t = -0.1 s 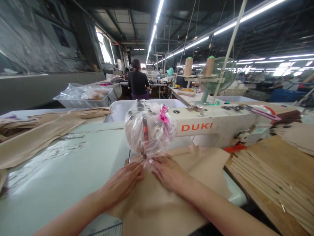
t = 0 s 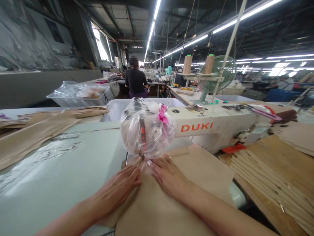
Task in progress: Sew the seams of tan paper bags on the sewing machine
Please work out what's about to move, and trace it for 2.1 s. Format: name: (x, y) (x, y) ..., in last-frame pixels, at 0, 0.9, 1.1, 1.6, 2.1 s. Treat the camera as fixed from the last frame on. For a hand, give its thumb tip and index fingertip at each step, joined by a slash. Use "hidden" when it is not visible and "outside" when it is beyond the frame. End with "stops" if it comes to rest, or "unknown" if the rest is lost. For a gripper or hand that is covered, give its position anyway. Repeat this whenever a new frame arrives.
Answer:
tan paper bag: (167, 197) (170, 181) stops
left hand: (142, 180)/(141, 182) (141, 175)/(150, 168) (140, 174)/(148, 170) (140, 174)/(148, 164) (139, 173)/(150, 163)

